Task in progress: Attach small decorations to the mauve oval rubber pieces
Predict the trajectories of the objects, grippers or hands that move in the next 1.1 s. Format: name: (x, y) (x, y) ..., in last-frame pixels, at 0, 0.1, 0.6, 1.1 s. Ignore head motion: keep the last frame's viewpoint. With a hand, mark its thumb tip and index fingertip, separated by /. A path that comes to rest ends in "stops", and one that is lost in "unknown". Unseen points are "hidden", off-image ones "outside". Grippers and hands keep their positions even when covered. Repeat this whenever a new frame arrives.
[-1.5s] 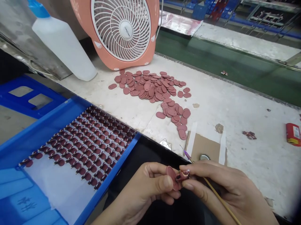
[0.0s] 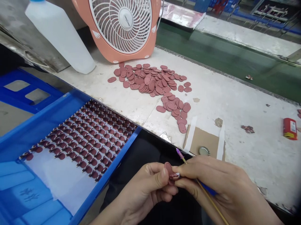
thin wooden glue applicator with purple tip: (203, 189) (202, 189) (197, 187) (198, 189)

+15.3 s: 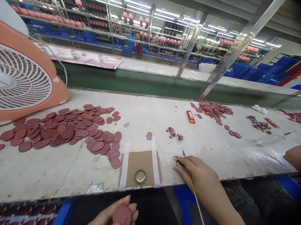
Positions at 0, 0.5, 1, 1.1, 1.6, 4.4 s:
thin wooden glue applicator with purple tip: (194, 189) (179, 203) outside outside outside hidden
small dark red figurine decoration: (178, 161) (162, 203) outside outside outside hidden
right hand: (178, 166)/(177, 158) (165, 203)/(158, 196) outside outside outside unknown

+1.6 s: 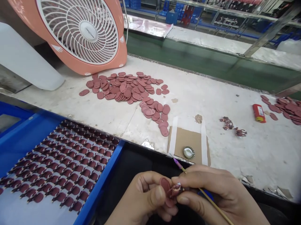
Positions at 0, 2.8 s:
mauve oval rubber piece: (166, 191) (155, 191)
left hand: (168, 187)/(170, 191) (152, 184)/(162, 196)

